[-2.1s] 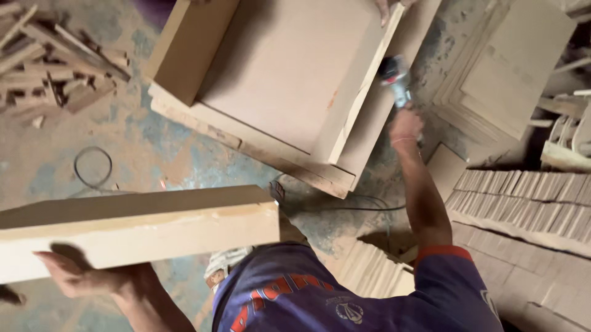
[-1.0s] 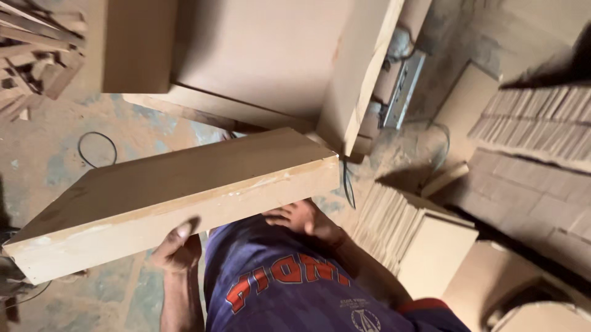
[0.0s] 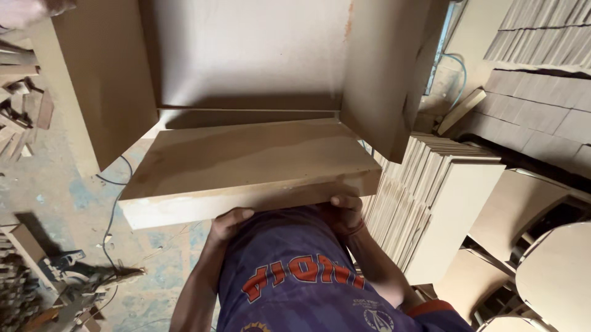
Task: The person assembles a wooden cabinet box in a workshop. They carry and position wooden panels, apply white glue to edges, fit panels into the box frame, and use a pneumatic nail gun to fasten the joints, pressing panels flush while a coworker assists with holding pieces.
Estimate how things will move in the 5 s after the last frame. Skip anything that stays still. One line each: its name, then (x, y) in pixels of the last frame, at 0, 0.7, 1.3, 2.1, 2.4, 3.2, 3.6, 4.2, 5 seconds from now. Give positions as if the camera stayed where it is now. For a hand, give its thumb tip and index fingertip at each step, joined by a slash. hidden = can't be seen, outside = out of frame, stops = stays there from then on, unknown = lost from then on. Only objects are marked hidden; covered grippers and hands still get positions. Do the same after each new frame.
thick box-shaped wooden panel: (251, 173) (256, 162) (250, 164) (264, 162) (268, 135) (316, 134) (315, 131) (289, 138) (284, 137)
left hand: (246, 212)/(248, 212) (251, 195)/(255, 194) (237, 188)/(240, 181) (366, 167)/(318, 158) (351, 129)/(320, 139) (353, 126)/(319, 140) (341, 127)/(320, 137) (349, 137)/(324, 141) (362, 139)/(347, 137)
right hand: (335, 201)/(324, 184) (335, 189)/(327, 169) (332, 186)/(318, 171) (380, 156)/(368, 144) (380, 129)/(366, 131) (379, 127)/(364, 137) (379, 127)/(364, 137) (371, 122)/(361, 131) (375, 137)/(364, 142)

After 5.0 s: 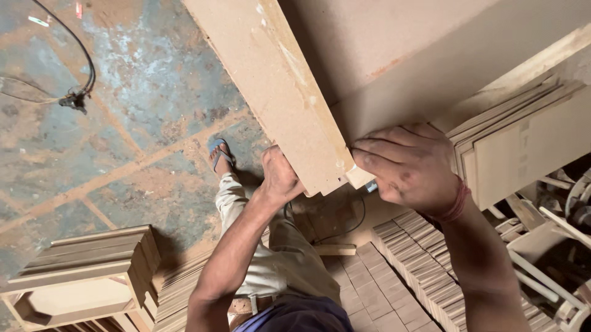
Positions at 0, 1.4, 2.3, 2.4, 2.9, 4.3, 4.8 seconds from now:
pneumatic nail gun: (371, 186) (371, 186) (371, 186) (371, 186) (410, 135) (364, 205) (357, 202)
left hand: (324, 166)/(316, 149) (314, 162)/(307, 146) (312, 154)/(297, 135) (312, 152)/(293, 132) (309, 148)/(290, 126) (295, 126)/(274, 103) (294, 123)/(271, 100)
right hand: (370, 160)/(355, 154) (366, 161)/(353, 148) (393, 156)/(399, 139) (421, 152)/(446, 135) (395, 105)/(415, 103) (344, 227)/(345, 210) (334, 224)/(328, 228)

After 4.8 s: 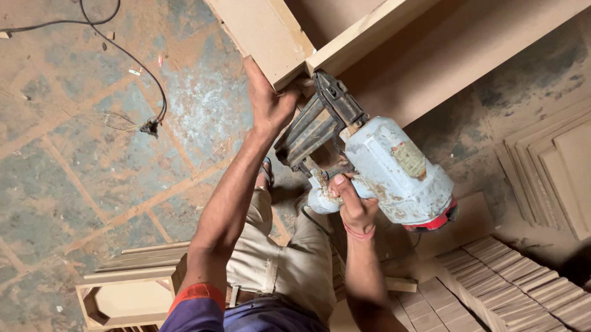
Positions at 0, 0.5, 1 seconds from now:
pneumatic nail gun: (368, 159) (368, 155) (380, 156)
right hand: (342, 178)/(336, 184) (342, 176)/(341, 170) (352, 182)/(354, 177)

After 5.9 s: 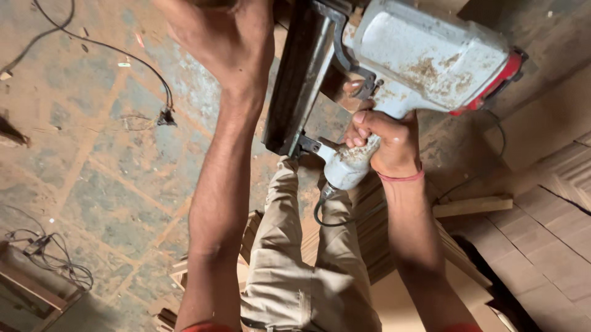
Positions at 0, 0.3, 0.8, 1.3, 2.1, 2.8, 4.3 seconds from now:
pneumatic nail gun: (392, 74) (385, 75) (403, 65) (415, 60) (441, 147) hidden outside
thick box-shaped wooden panel: (208, 4) outside outside outside outside stops
left hand: outside outside outside outside (188, 184)/(182, 160) outside unknown
right hand: (363, 118)/(351, 92) (358, 119)/(353, 100) (364, 115)/(356, 92) (369, 120)/(362, 93) (416, 189)/(448, 157) (236, 203)/(251, 199) outside

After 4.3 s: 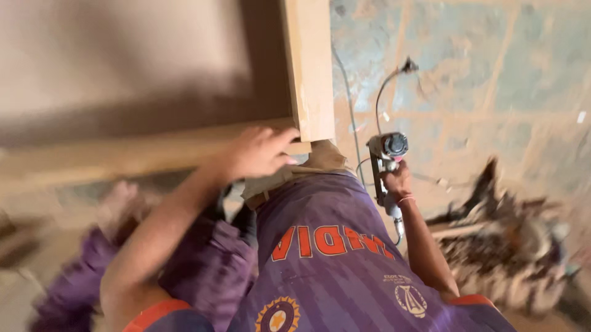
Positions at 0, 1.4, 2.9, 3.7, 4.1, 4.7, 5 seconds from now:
pneumatic nail gun: (388, 166) (266, 229) (261, 244) (261, 239) (259, 240) (259, 240) (264, 238)
thick box-shaped wooden panel: (309, 60) (305, 3) (303, 6) (307, 9) (305, 5) stops
left hand: (294, 158)/(298, 136) (278, 177)/(329, 130) (278, 185)/(314, 133) (273, 181)/(320, 131) (273, 181)/(318, 131) (272, 179)/(322, 133) (270, 177)/(316, 131)
right hand: (381, 171)/(394, 162) (240, 236)/(243, 230) (236, 245)/(238, 242) (239, 244)/(250, 222) (235, 241)/(239, 232) (236, 240)/(237, 233) (241, 243)/(255, 220)

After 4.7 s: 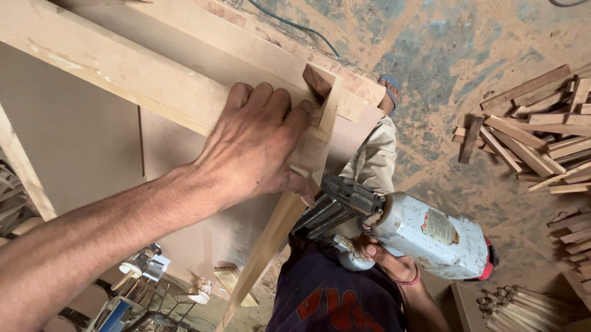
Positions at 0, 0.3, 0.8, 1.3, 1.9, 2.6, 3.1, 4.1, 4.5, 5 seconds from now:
pneumatic nail gun: (397, 231) (395, 229) (394, 230) (392, 230) (397, 204) (447, 168) (388, 164) (385, 145) (400, 116) (406, 117)
thick box-shaped wooden panel: (139, 68) (137, 66) (139, 67) (139, 67) (133, 52) (228, 76) (215, 63) (218, 78) (208, 77) (212, 80)
left hand: (302, 203)/(303, 110) (301, 201)/(298, 114) (301, 202)/(299, 113) (302, 202)/(300, 110) (295, 178)/(306, 104) (335, 179)/(343, 152) (348, 147)/(321, 88) (276, 142)/(288, 111) (286, 137)/(296, 114) (299, 136)/(307, 113)
right hand: (372, 247)/(367, 240) (373, 250)/(369, 219) (369, 248)/(366, 216) (368, 246)/(364, 231) (376, 229)/(375, 231) (427, 200)/(426, 189) (378, 190)/(380, 185) (378, 170)/(373, 154) (391, 145)/(392, 141) (396, 149)/(392, 137)

